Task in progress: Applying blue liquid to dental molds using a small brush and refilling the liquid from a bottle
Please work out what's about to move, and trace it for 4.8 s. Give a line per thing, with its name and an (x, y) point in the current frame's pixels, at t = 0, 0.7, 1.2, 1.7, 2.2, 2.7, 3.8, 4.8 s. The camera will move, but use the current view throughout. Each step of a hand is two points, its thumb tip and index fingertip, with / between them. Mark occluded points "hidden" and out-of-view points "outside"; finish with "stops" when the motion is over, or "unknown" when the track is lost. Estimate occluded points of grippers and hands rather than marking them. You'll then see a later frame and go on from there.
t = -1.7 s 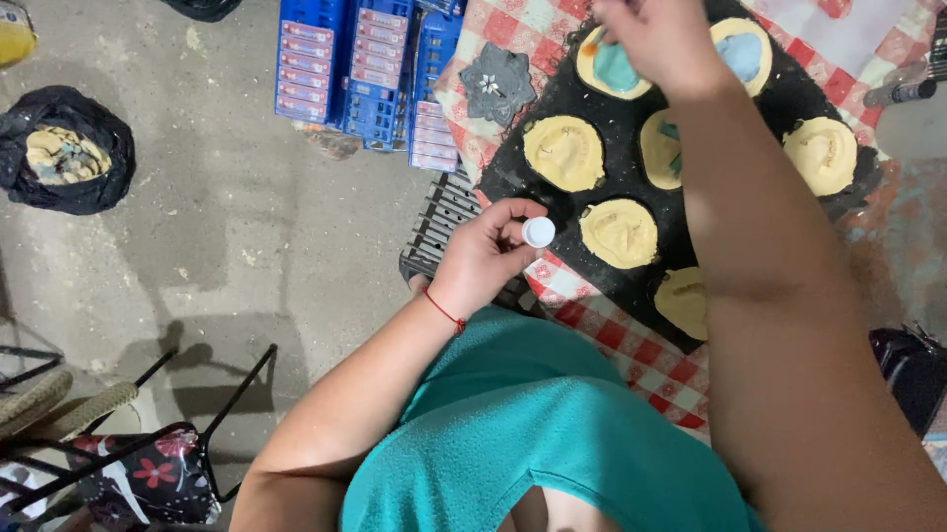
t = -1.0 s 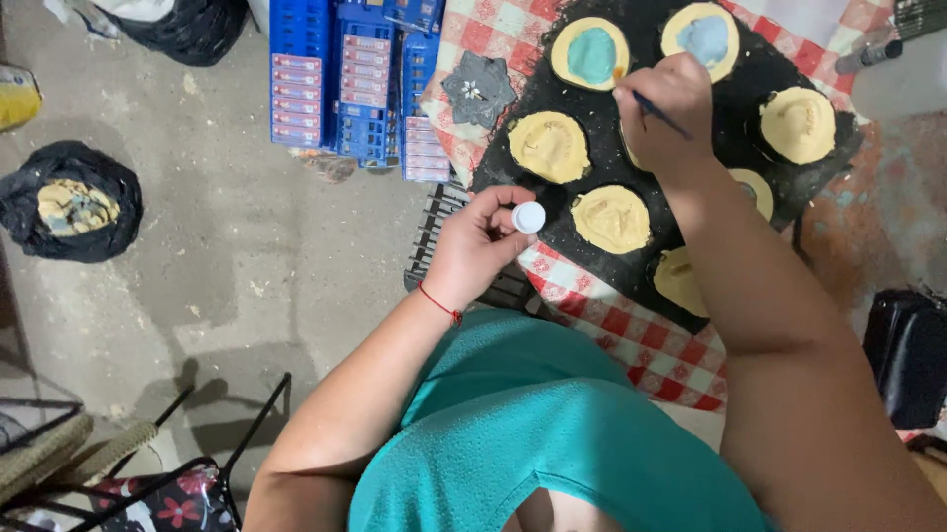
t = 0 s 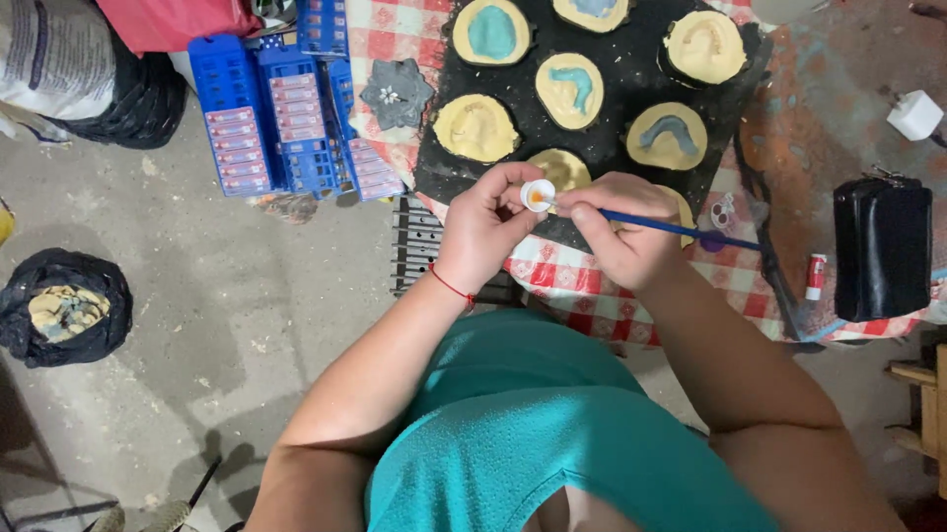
small white bottle cap: (537, 195) (549, 161) (559, 154) (573, 149) (571, 154) (568, 160) (564, 108) (554, 130)
blue-handled paintbrush: (645, 223) outside outside outside outside outside (664, 126) outside
left hand: (543, 216)/(538, 177) (556, 182)/(549, 147) (568, 174)/(559, 139) (578, 170)/(574, 136) (577, 174)/(572, 140) (574, 182)/(571, 147) (571, 127)/(563, 90) (565, 146)/(552, 117)
right hand: (572, 200)/(558, 199) outside outside outside outside outside (602, 100)/(594, 101) outside

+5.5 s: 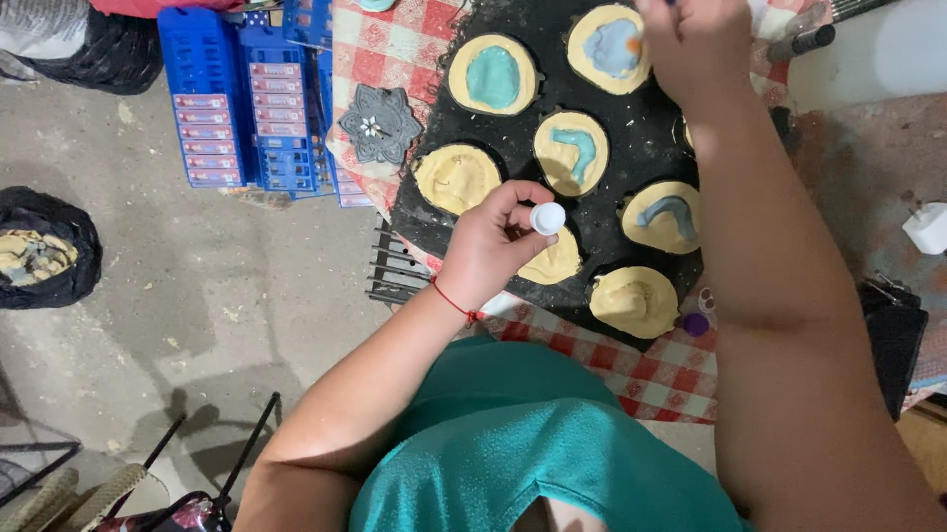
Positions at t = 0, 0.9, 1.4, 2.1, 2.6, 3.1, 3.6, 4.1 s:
blue-handled paintbrush: (663, 6) (622, 8) (587, 41) (676, 36) (673, 40) (723, 61) (655, 255) (629, 269)
right hand: outside/(681, 44) outside/(622, 17) (574, 9)/(623, 33) (630, 50)/(631, 65) (629, 52)/(624, 70) (678, 55)/(663, 64) (574, 230)/(561, 228) (562, 242)/(558, 239)

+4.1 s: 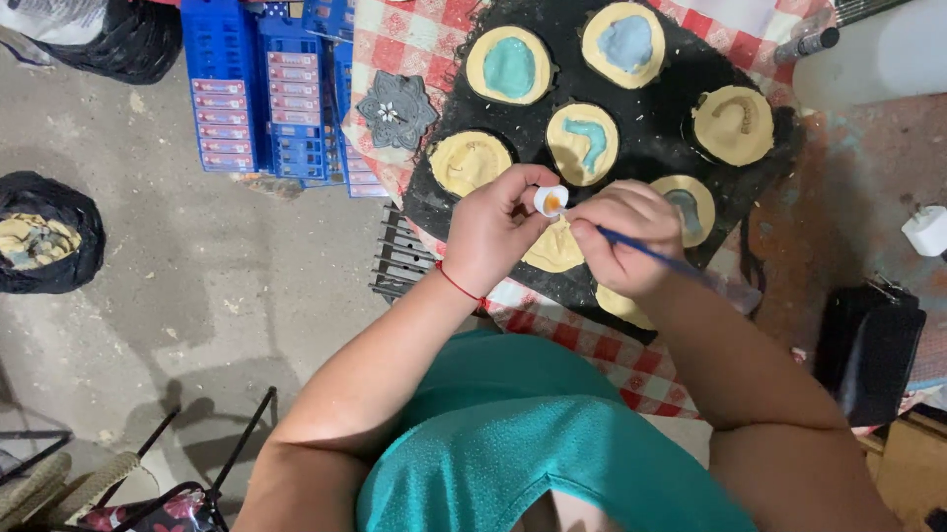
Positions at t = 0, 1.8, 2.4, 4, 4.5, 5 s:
small white bottle cap: (550, 199) (544, 222) (546, 227) (546, 235) (542, 236) (540, 238)
blue-handled paintbrush: (639, 247) (660, 10) (708, 24) (708, 11) (652, 2) (610, 10)
left hand: (556, 217)/(552, 185) (554, 243)/(546, 214) (555, 247)/(550, 219) (553, 256)/(548, 226) (549, 255)/(543, 226) (545, 260)/(539, 228)
right hand: (574, 219)/(570, 217) outside/(703, 10) (674, 30)/(663, 49) (683, 9)/(674, 32) outside/(627, 24) outside/(611, 8)

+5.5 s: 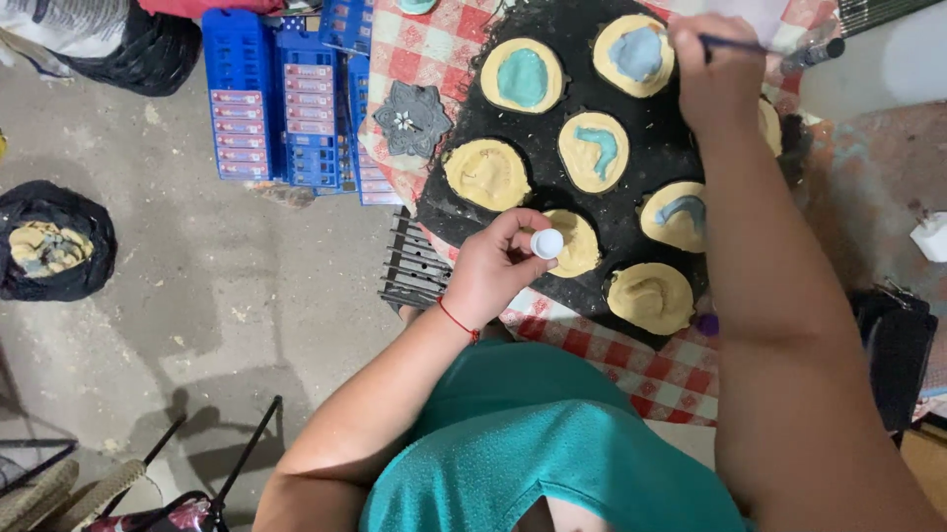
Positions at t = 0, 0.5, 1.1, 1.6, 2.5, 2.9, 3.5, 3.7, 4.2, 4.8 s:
small white bottle cap: (546, 242) (545, 267) (520, 392) (482, 454) (596, 408) (622, 399) (721, 371) (863, 381) outside outside
blue-handled paintbrush: (718, 41) (682, 128) (914, 447) outside (937, 395) outside outside outside outside outside
translucent plastic bottle: (883, 66) (883, 66) (883, 66) (883, 66) (883, 66) outside outside outside outside outside
left hand: (553, 263)/(546, 233) (555, 287)/(545, 256) (527, 414)/(522, 379) (484, 474)/(486, 445) (602, 431)/(597, 403) (632, 419)/(624, 388) (732, 395)/(723, 363) (869, 414)/(874, 360) outside outside
right hand: (685, 31)/(670, 35) (671, 90)/(668, 95) (923, 404)/(920, 355) outside (904, 353)/outside outside outside outside outside outside

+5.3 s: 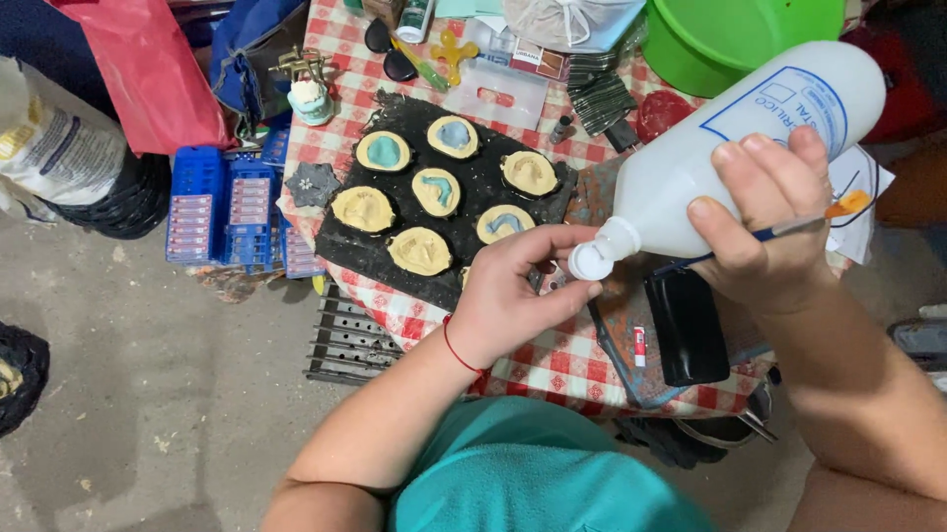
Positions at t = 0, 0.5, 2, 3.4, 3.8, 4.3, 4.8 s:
small white bottle cap: (590, 262) (591, 250) (515, 223) (517, 234) (518, 232) (518, 236) (522, 239)
blue-handled paintbrush: (758, 236) (748, 210) (601, 229) (553, 143) (536, 144) (556, 145) (562, 132)
translucent plastic bottle: (744, 151) (700, 162) (605, 115) stops
left hand: (596, 287)/(597, 237) (597, 274)/(595, 227) (525, 235)/(512, 210) (521, 247)/(517, 222) (521, 246)/(518, 221) (522, 250)/(518, 224) (524, 253)/(522, 227)
right hand: (688, 218)/(701, 207) (659, 209)/(698, 187) (583, 219)/(573, 202) (540, 155)/(540, 160) (527, 154)/(531, 152) (535, 160)/(534, 162) (535, 145)/(530, 150)

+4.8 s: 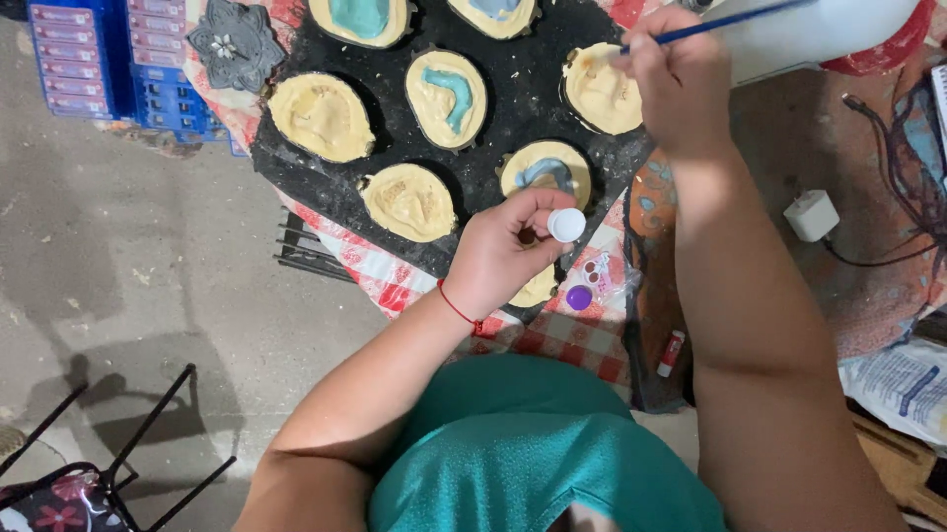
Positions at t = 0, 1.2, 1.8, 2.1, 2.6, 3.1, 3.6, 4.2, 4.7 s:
small white bottle cap: (565, 225) (567, 236) (567, 233) (571, 231) (564, 204) (557, 200) (559, 216) (566, 229) (567, 232)
blue-handled paintbrush: (695, 28) (757, 52) (688, 166) (668, 174) (704, 243) (655, 246) (681, 124) (723, 96) (674, 46)
left hand: (562, 245)/(570, 207) (566, 255)/(572, 220) (568, 251)/(570, 214) (571, 251)/(573, 213) (573, 227)/(570, 187) (568, 223)/(561, 182) (566, 241)/(563, 203) (572, 254)/(571, 214) (571, 259)/(571, 217)
right hand: (634, 42)/(622, 47) (706, 47)/(693, 61) (665, 135)/(650, 135) (643, 141)/(636, 141) (650, 223)/(638, 214) (628, 221)/(612, 219) (641, 110)/(627, 112) (674, 112)/(659, 111) (651, 75)/(649, 77)

